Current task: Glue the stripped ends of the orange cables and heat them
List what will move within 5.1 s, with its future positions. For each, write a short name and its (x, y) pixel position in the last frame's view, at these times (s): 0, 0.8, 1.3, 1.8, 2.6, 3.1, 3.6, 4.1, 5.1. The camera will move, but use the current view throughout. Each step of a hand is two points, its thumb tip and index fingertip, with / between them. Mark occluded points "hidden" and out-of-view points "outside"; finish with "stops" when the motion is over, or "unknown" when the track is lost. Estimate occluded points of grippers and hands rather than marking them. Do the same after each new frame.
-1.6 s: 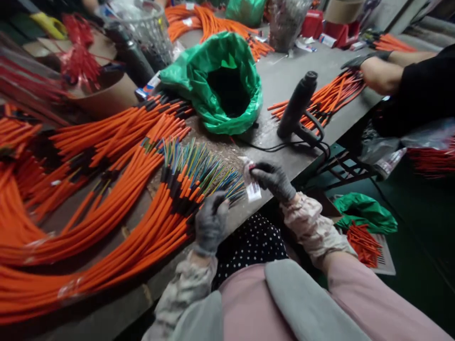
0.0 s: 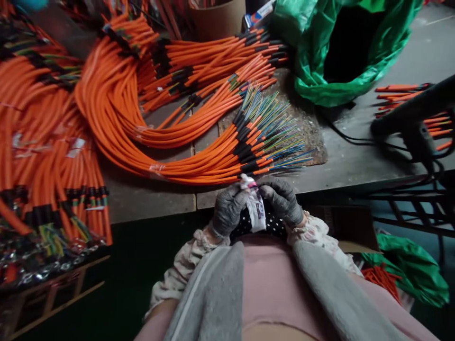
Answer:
white glue tube: (255, 205) (313, 171) (292, 179) (277, 179) (256, 233) (306, 183) (324, 203) (312, 205) (285, 208)
orange cable with stripped end: hidden (279, 165) (260, 163) (220, 200) (224, 186) (250, 195) (251, 181) hidden hidden
orange cable with stripped end: hidden hidden hidden hidden hidden hidden hidden (265, 175) (259, 168)
left hand: (247, 187)/(252, 184) (284, 156)/(282, 160) (258, 156)/(258, 160) (225, 209)/(225, 187) (235, 165)/(230, 181) (283, 248)/(300, 251) (221, 188)/(219, 176) (278, 181)/(278, 175) (255, 148)/(256, 160)
right hand: (255, 197)/(249, 189) (301, 167)/(288, 166) (276, 170)/(270, 163) (254, 175)/(240, 177) (236, 198)/(233, 202) (269, 192)/(277, 182) (294, 200)/(289, 191) unknown

